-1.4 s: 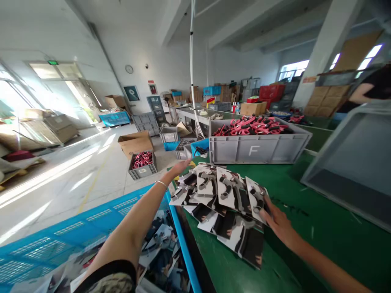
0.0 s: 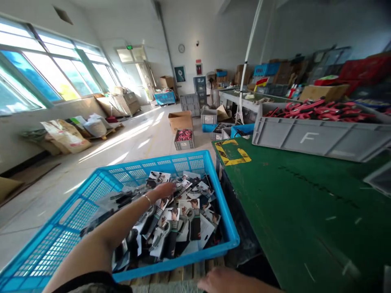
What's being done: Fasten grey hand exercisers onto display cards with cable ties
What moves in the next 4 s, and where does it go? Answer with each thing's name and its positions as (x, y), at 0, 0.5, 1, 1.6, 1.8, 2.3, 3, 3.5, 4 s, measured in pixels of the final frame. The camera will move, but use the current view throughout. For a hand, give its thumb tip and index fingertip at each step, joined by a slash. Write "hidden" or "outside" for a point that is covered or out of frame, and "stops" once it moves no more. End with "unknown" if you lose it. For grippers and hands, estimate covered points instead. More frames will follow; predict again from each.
empty grey plastic crate: (381, 178) (381, 178) (381, 178) (381, 178) (381, 178) outside outside outside outside

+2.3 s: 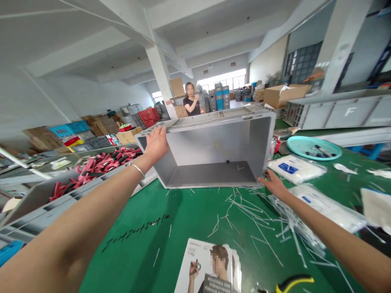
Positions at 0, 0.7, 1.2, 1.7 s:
empty grey plastic crate: (209, 151) (207, 158) (189, 170) (202, 166)
small black piece: (227, 161) (227, 161) (232, 187) hidden
left hand: (167, 143)/(165, 126) (175, 186)/(172, 176) (240, 194)/(239, 192) outside
right hand: (258, 177)/(261, 169) (263, 193)/(260, 186) (267, 214)/(264, 200) (280, 216)/(275, 198)

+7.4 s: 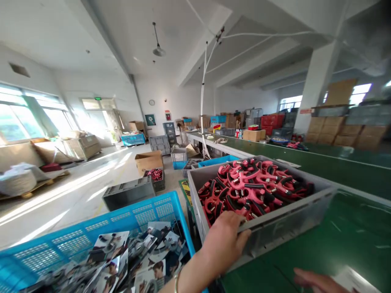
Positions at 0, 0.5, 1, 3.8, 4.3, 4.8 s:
grey plastic crate marked F: (257, 208) (241, 206) (251, 196) (275, 180) (306, 170) (316, 169)
heap of pink hand exercisers: (254, 189) (244, 190) (257, 184) (298, 186) (315, 218) (321, 212)
left hand: (247, 230)/(244, 219) (212, 214)/(207, 206) (232, 216)/(228, 209) (238, 189)/(231, 190) (264, 182)/(261, 179) (255, 205)/(253, 200)

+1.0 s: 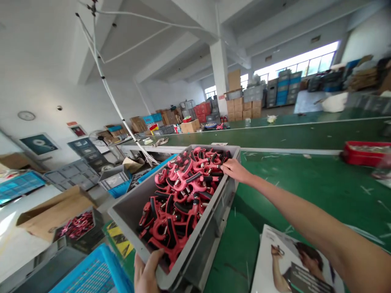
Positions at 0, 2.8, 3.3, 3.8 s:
grey plastic crate marked F: (183, 212) (206, 174) (230, 148) (233, 147)
heap of pink hand exercisers: (183, 195) (223, 173) (246, 187) (244, 186)
left hand: (163, 259)/(157, 251) (176, 203)/(170, 207) (204, 174)/(202, 171) (200, 206)/(198, 199)
right hand: (222, 166)/(227, 174) (309, 177)/(311, 177) unknown

